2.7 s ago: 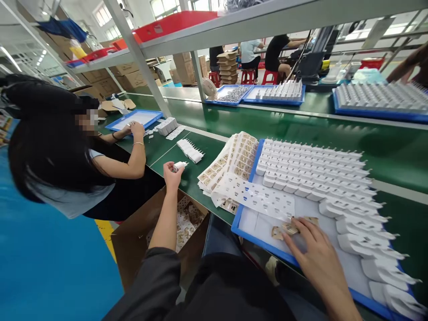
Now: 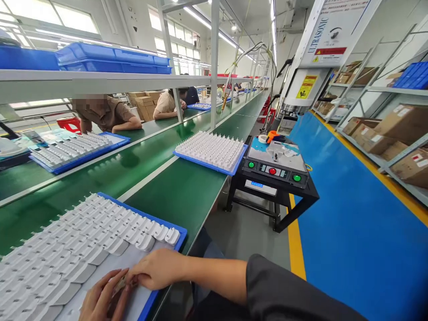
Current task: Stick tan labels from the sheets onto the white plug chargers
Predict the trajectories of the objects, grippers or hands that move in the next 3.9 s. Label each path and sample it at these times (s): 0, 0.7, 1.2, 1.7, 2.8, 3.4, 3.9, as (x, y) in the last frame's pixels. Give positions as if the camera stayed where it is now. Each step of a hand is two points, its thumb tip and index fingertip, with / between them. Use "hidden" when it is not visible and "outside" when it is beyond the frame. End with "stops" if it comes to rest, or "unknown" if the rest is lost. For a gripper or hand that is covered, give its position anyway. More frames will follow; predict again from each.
bunch of tan label scraps: hidden (100, 309) (115, 295) (131, 287) (135, 279) outside outside
right hand: (137, 278)/(127, 281) outside/(98, 301) (127, 292)/(103, 304) (142, 269)/(133, 264) (140, 260)/(131, 264) (137, 265)/(131, 270) outside

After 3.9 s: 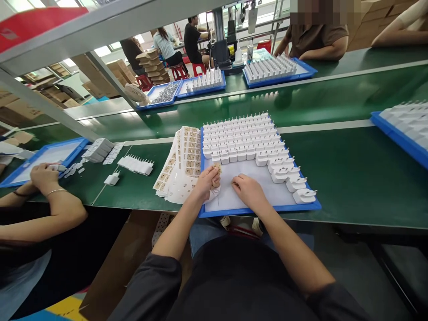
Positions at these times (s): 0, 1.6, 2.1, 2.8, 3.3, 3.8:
empty white backing sheet: (184, 186) hidden (147, 255) (147, 255) hidden hidden
sheet of tan labels: (191, 153) (191, 153) (191, 153) (191, 153) (190, 161) (194, 168)

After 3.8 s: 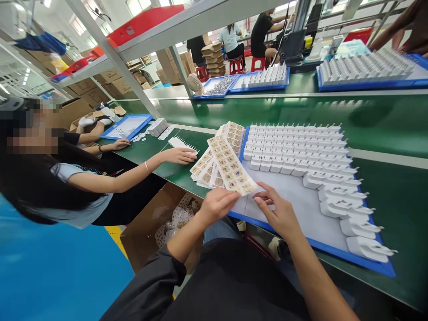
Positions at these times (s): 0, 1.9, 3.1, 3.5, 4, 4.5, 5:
sheet of tan labels: (231, 166) (237, 189) (231, 183) (227, 182) (230, 179) stops
white plug charger: (255, 163) (255, 163) (255, 163) (255, 163) (257, 165) (266, 197) (265, 200)
tan label: hidden hidden (277, 197) (289, 196) (287, 194) (274, 207) (277, 208)
left hand: (236, 199)/(242, 196) (240, 178)/(238, 177) (273, 194)/(269, 200) (266, 183)/(264, 183) (258, 171)/(256, 165) (269, 191)/(267, 191) (272, 210)/(262, 193)

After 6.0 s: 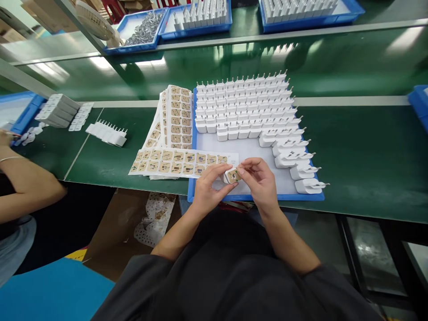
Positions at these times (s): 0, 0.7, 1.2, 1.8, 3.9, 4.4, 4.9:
white plug charger: (231, 176) (231, 176) (230, 176) (228, 175) hidden hidden (217, 174)
tan label: (232, 176) (232, 176) (230, 177) (229, 175) hidden hidden (222, 170)
right hand: (240, 169)/(242, 165) (235, 171)/(241, 163) (236, 171)/(241, 162) (230, 172)/(231, 165) unknown

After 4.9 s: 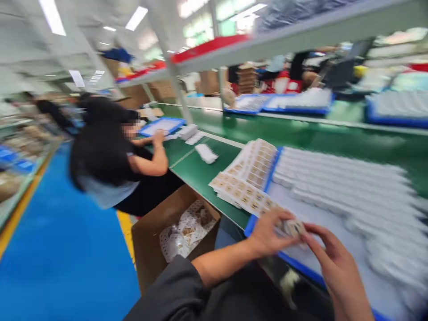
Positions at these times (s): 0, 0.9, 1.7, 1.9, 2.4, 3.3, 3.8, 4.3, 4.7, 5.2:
sheet of tan labels: (246, 196) (246, 196) (246, 196) (257, 203) (253, 200) (252, 200) (252, 201) (253, 201) (253, 201) (256, 203)
white plug charger: (293, 228) (277, 207) (213, 165) stops
tan label: (296, 228) (330, 246) (326, 245) hidden hidden hidden hidden hidden hidden hidden
left hand: (311, 248)/(299, 223) (276, 212)/(270, 195) (216, 167)/(210, 163) (253, 190)/(254, 183) (289, 239)/(296, 224) (289, 240)/(293, 230) (290, 241)/(294, 230) (299, 243)/(299, 240) (298, 238)/(294, 238) (301, 226)/(297, 222)

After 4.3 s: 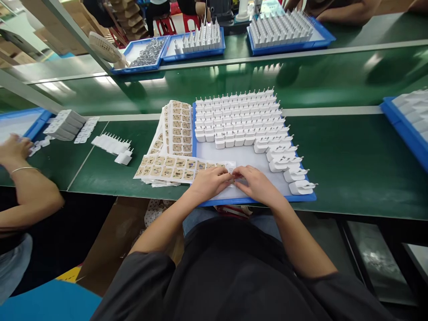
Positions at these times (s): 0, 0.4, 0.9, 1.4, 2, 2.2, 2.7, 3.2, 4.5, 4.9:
white plug charger: (220, 142) (220, 142) (220, 142) (220, 142) (219, 142) (224, 151) (234, 176) (234, 174) (231, 176) (230, 176)
tan label: (233, 179) (233, 179) (231, 174) (238, 183) (244, 171) (244, 175) (243, 184) (242, 183) (234, 176) (240, 175)
left hand: (230, 181)/(230, 178) (229, 178)/(227, 179) (225, 169)/(223, 167) (231, 183)/(225, 168) (218, 148)/(221, 143) (225, 156)/(219, 143) (239, 185)/(233, 170) (234, 183)/(235, 165) (234, 183)/(233, 168) (234, 183)/(233, 168)
right hand: (236, 181)/(233, 178) (233, 185)/(232, 175) (235, 178)/(233, 173) (240, 174)/(238, 177) (252, 169)/(250, 171) (250, 171)/(249, 172) (249, 178)/(247, 180) (247, 177)/(246, 180) (240, 172)/(243, 173) (244, 170)/(245, 172)

